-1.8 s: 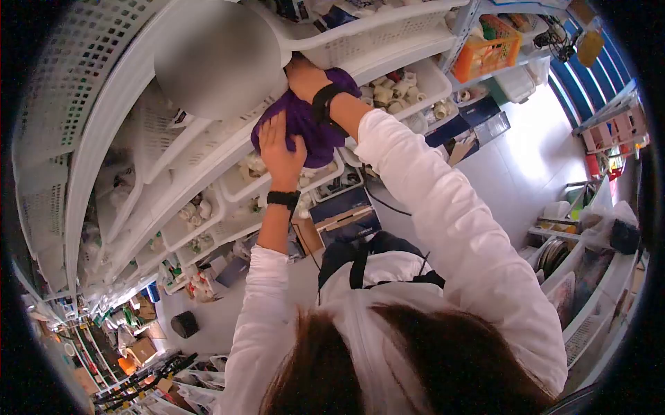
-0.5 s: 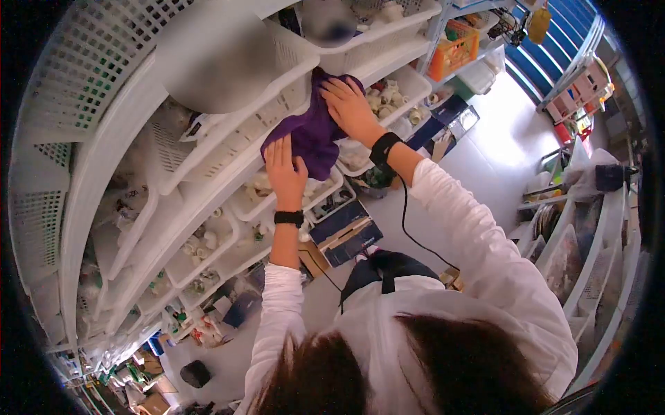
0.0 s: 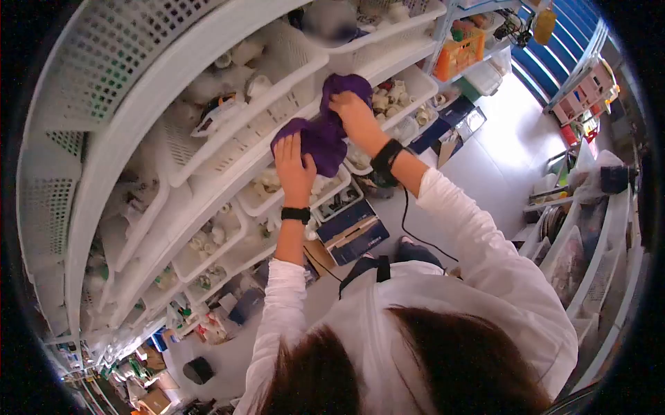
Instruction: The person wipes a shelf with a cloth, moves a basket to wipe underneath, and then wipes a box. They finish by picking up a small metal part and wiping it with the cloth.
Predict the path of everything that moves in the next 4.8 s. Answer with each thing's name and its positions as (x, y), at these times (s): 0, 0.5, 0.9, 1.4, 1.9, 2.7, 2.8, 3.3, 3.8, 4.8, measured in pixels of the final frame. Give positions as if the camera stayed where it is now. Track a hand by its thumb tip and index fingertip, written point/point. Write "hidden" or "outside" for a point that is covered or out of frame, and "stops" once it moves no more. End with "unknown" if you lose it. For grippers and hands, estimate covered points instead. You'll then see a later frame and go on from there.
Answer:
purple cloth: (326, 130) (351, 101) (418, 83) (438, 56) (433, 64) (411, 73) (401, 78) (297, 148) (204, 233) (164, 275)
left hand: (305, 154)/(297, 132) (347, 129)/(333, 103) (397, 94)/(387, 69) (423, 72)/(415, 49) (417, 71)/(410, 51) (391, 84)/(388, 63) (379, 91)/(376, 71) (266, 174)/(258, 154) (187, 253)/(174, 239) (148, 277)/(139, 275)
right hand: (344, 115)/(331, 103) (378, 112)/(364, 101) (443, 79)/(434, 61) (455, 41)/(452, 27) (446, 43)/(444, 35) (424, 53)/(428, 44) (414, 60)/(418, 50) (321, 121)/(307, 113) (212, 213)/(193, 213) (159, 263)/(144, 267)

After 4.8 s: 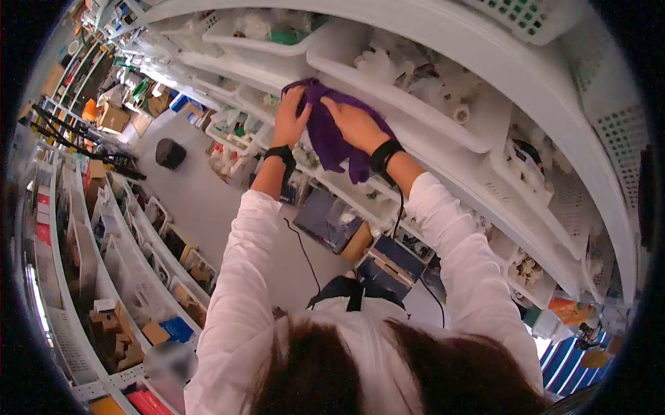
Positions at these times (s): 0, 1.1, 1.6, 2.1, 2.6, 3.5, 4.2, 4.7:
purple cloth: (327, 130) (249, 95) (225, 84) (211, 78) (195, 71) (180, 63) (150, 26) (157, 26)
left hand: (310, 105)/(304, 89) (229, 91)/(230, 71) (212, 83)/(212, 64) (200, 76)/(199, 60) (187, 70)/(186, 56) (176, 71)/(173, 59) (145, 22)/(143, 14) (155, 17)/(152, 8)
right hand: (343, 120)/(327, 99) (268, 95)/(256, 78) (230, 76)/(219, 65) (211, 71)/(201, 62) (195, 67)/(188, 59) (181, 67)/(178, 58) (144, 24)/(143, 14) (156, 18)/(154, 8)

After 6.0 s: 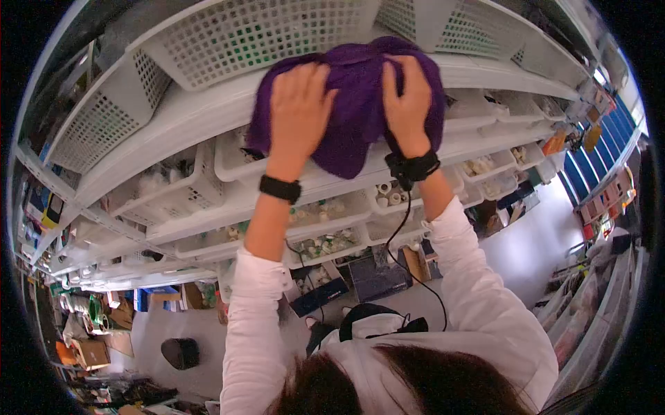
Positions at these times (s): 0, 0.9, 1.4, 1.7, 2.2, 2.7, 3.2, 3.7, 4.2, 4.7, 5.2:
purple cloth: (353, 104) (225, 141) (238, 139) (277, 128) (465, 95) (524, 96) (511, 100) (495, 100) (496, 98) (500, 103) (497, 106)
left hand: (332, 91)/(324, 67) (185, 126)/(190, 111) (190, 129)/(191, 108) (213, 116)/(212, 99) (453, 72)/(442, 60) (525, 82)/(523, 74) (507, 85)/(509, 72) (483, 82)/(484, 67) (485, 78)/(480, 64) (484, 80)/(481, 65) (486, 85)/(486, 70)
right hand: (387, 66)/(391, 59) (207, 132)/(211, 108) (229, 115)/(227, 101) (281, 100)/(278, 86) (472, 77)/(470, 65) (534, 78)/(528, 73) (531, 77)/(525, 74) (509, 75)/(505, 73) (505, 79)/(502, 72) (512, 82)/(508, 75) (511, 82)/(507, 77)

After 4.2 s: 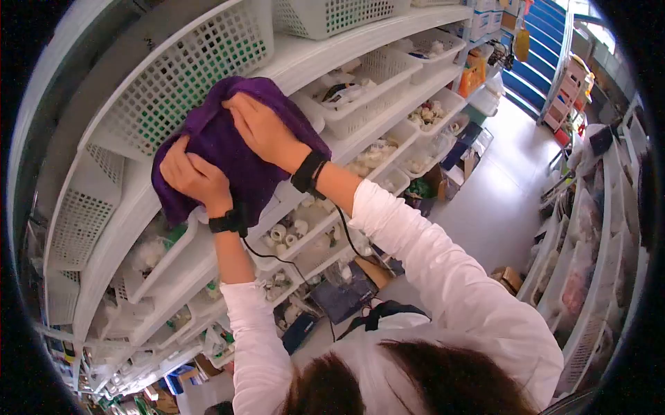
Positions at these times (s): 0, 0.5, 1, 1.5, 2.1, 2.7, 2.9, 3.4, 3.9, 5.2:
purple cloth: (231, 150) (239, 152) (238, 157) (239, 143) (390, 54) (418, 67) (403, 143) (346, 355) (318, 389) outside
left hand: (193, 151)/(186, 136) (197, 150)/(188, 135) (203, 154)/(191, 138) (203, 143)/(190, 134) (361, 43)/(351, 32) (411, 78)/(406, 76) (412, 172)/(404, 174) (357, 369)/(353, 373) (327, 402)/(324, 405) outside
right hand: (234, 114)/(227, 107) (236, 113)/(232, 106) (237, 113)/(234, 108) (238, 106)/(232, 102) (390, 35)/(386, 24) (407, 42)/(404, 34) (384, 135)/(379, 120) (360, 327)/(338, 326) (330, 366)/(308, 372) outside

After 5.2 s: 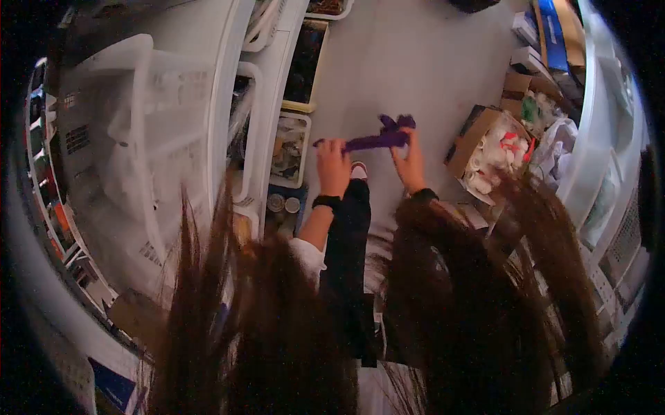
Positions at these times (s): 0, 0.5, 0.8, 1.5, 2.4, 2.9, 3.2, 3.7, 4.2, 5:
purple cloth: (374, 138) (276, 81) (277, 107) (269, 155) (277, 102) (290, 138) (188, 219) (169, 263) (140, 173) (147, 243)
left hand: (346, 154)/(341, 145) (262, 119)/(275, 108) (265, 121)/(265, 117) (284, 170)/(266, 172) (294, 137)/(267, 126) (320, 177)/(304, 169) (228, 245)/(211, 248) (199, 277)/(174, 281) (152, 138)/(119, 137) (172, 250)/(145, 241)
right hand: (391, 147)/(400, 129) (273, 89)/(265, 75) (282, 101)/(275, 88) (270, 163)/(259, 153) (280, 114)/(266, 101) (302, 137)/(281, 108) (192, 215)/(157, 216) (188, 277)/(167, 276) (149, 112)/(127, 101) (156, 251)/(132, 241)

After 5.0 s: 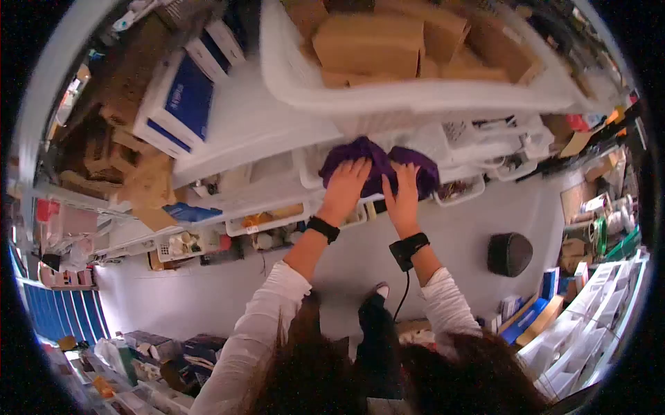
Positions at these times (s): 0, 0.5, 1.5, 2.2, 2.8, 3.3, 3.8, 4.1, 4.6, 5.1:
purple cloth: (378, 166) (344, 183) (190, 135) (189, 141) (199, 139) (196, 152) (198, 181) (143, 176) (143, 177) (129, 285)
blue and white box: (183, 104) (183, 104) hidden hidden hidden (201, 68) (211, 93) (151, 87) (146, 93) (119, 202)
blue and white box: (154, 112) (154, 112) (154, 112) (154, 112) (154, 112) (154, 112) (154, 112) (124, 126) (79, 154) (79, 154)
left hand: (363, 178)/(368, 160) (331, 224)/(337, 195) (204, 264)/(206, 250) (189, 297)/(196, 292) unknown
right hand: (386, 177)/(392, 162) (369, 235)/(374, 198) (182, 91)/(217, 43) (169, 92)/(197, 62) (183, 82)/(211, 43) (198, 91)/(215, 45) (214, 129)/(218, 76) (147, 125)/(142, 65) (147, 118)/(141, 67) (107, 245)/(98, 164)

